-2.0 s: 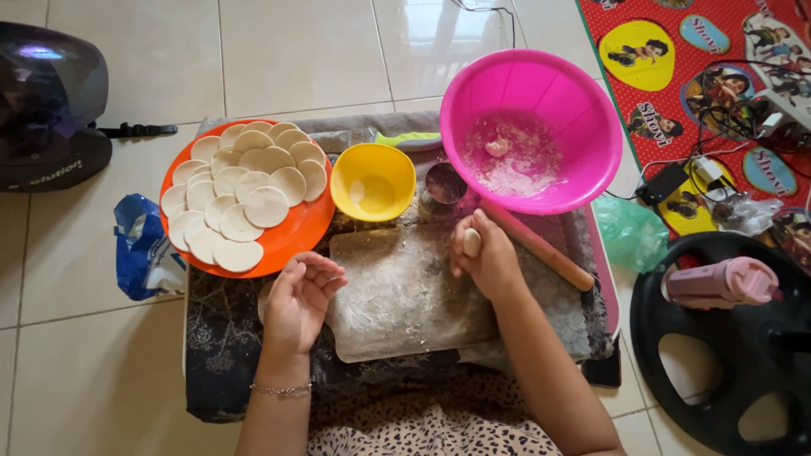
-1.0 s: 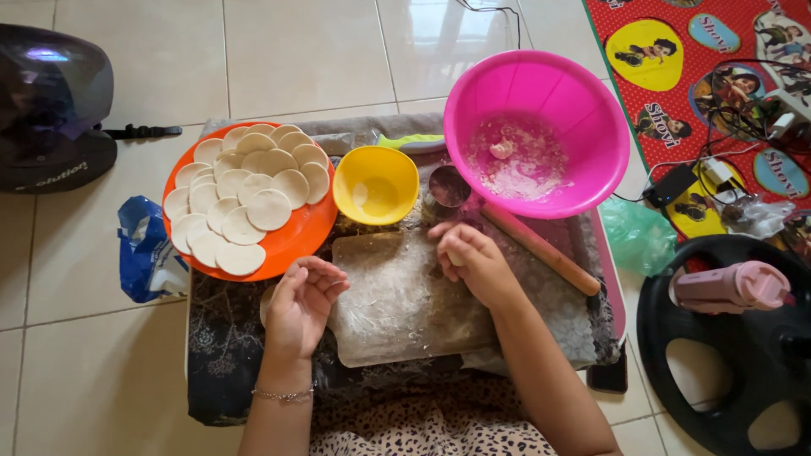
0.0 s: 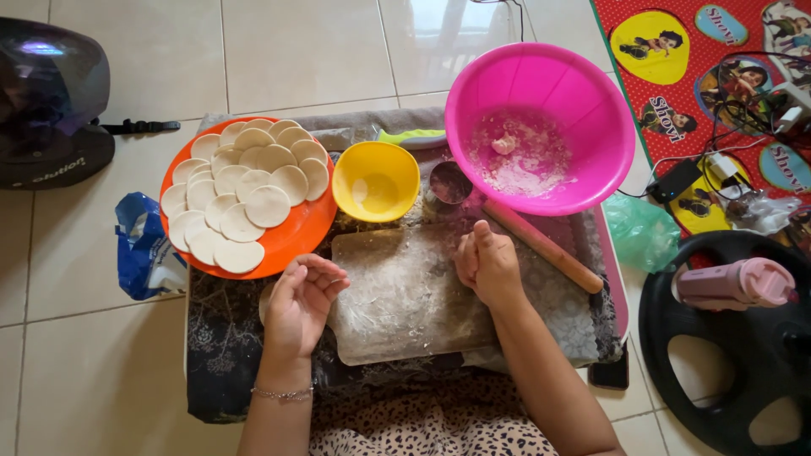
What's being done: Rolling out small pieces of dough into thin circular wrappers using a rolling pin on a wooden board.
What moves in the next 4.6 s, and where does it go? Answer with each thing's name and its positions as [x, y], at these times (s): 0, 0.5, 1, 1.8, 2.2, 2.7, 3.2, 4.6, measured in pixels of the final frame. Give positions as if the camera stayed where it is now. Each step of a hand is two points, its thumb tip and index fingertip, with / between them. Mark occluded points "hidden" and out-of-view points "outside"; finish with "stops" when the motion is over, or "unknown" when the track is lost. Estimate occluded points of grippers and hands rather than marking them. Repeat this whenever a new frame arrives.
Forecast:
right hand: [492, 220]/[473, 270] [469, 224]/[454, 239] [480, 218]/[467, 268] [433, 250]/[436, 230] [480, 220]/[469, 267] [456, 230]/[455, 240] [512, 219]/[485, 268] [443, 238]/[453, 233]

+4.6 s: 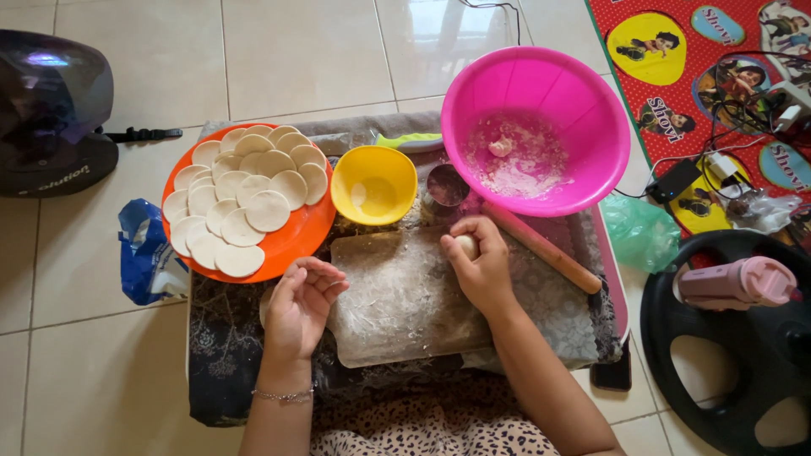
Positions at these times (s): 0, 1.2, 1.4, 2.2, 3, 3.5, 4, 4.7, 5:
right hand: [442, 239]/[451, 234] [505, 218]/[482, 266] [444, 245]/[442, 250] [473, 228]/[459, 275] [442, 236]/[454, 227] [455, 240]/[459, 264] [484, 225]/[463, 273] [450, 237]/[461, 240] [438, 248]/[438, 241]

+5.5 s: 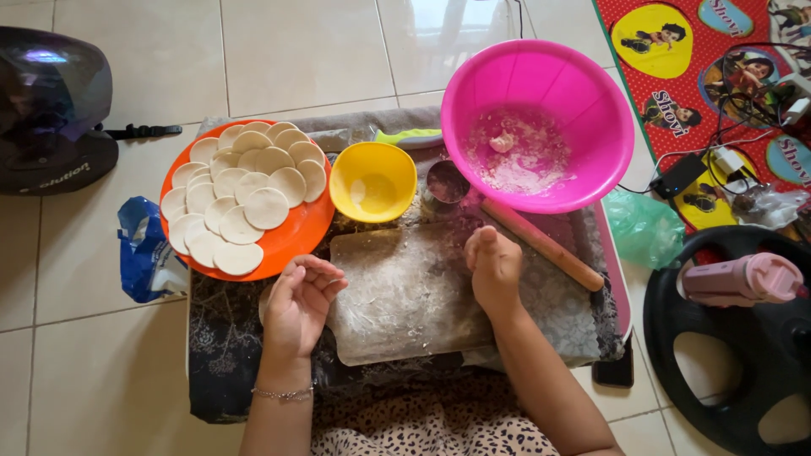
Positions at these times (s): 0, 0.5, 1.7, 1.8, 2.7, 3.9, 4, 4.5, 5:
right hand: [497, 228]/[466, 266] [482, 230]/[456, 263] [470, 225]/[455, 216] [489, 216]/[460, 212] [492, 227]/[467, 268] [500, 223]/[474, 275] [466, 233]/[458, 229] [502, 222]/[473, 270] [477, 230]/[463, 220]

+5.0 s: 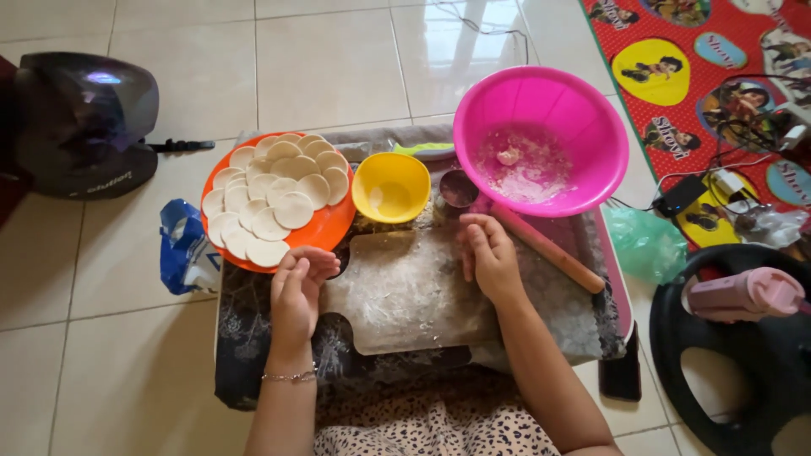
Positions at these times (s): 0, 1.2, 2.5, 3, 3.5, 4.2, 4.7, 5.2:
right hand: [477, 227]/[464, 219] [492, 219]/[489, 269] [504, 222]/[476, 268] [445, 250]/[456, 229] [481, 229]/[471, 269] [470, 231]/[464, 245] [480, 224]/[466, 252] [529, 212]/[512, 259]

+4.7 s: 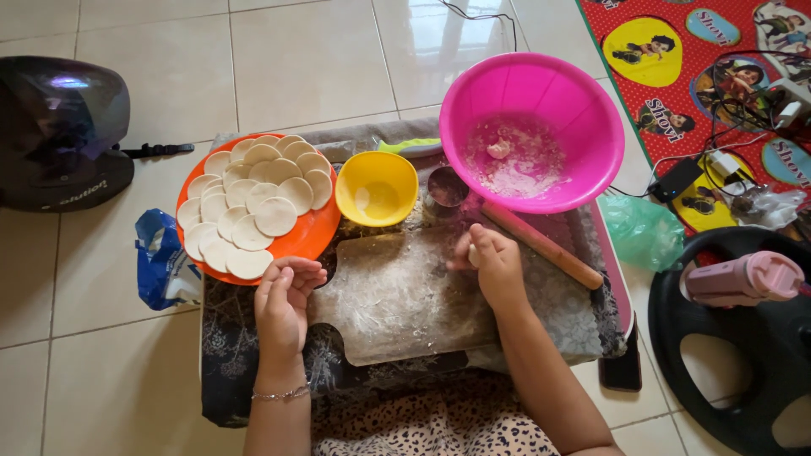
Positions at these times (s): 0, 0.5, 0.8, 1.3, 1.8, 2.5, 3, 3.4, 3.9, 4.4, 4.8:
small white dough ball: [474, 255] [471, 249] [469, 246] [472, 247] [475, 248] [473, 256] [492, 251] [490, 252] [465, 265] [464, 258] [465, 253]
right hand: [476, 225]/[463, 254] [527, 210]/[511, 260] [478, 228]/[461, 224] [509, 211]/[499, 249] [485, 223]/[469, 236] [485, 223]/[467, 244] [510, 210]/[488, 243] [511, 209]/[485, 243] [465, 233]/[461, 260] [471, 240]/[447, 237] [504, 212]/[489, 255]

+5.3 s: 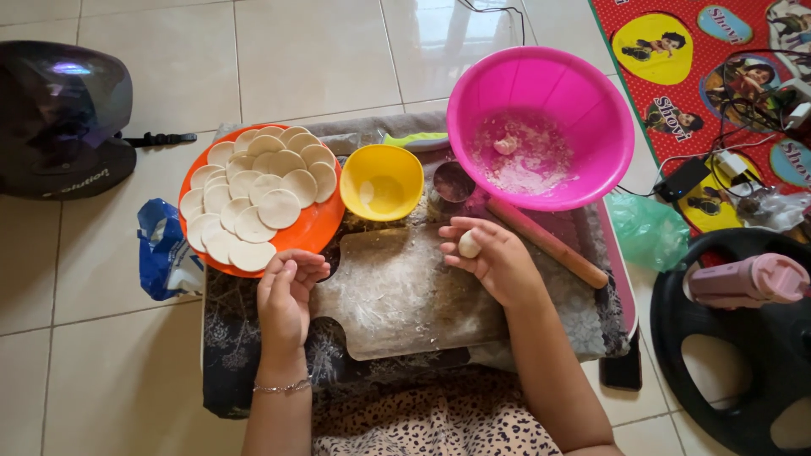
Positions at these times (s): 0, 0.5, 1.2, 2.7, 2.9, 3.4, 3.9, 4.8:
small white dough ball: [469, 244] [483, 246] [502, 248] [489, 252] [486, 254] [479, 252] [486, 242] [487, 261]
right hand: [478, 227]/[459, 223] [528, 205]/[509, 254] [519, 204]/[496, 237] [490, 224]/[481, 235] [492, 220]/[474, 243] [487, 220]/[463, 244] [470, 229]/[469, 235] [480, 229]/[467, 218]

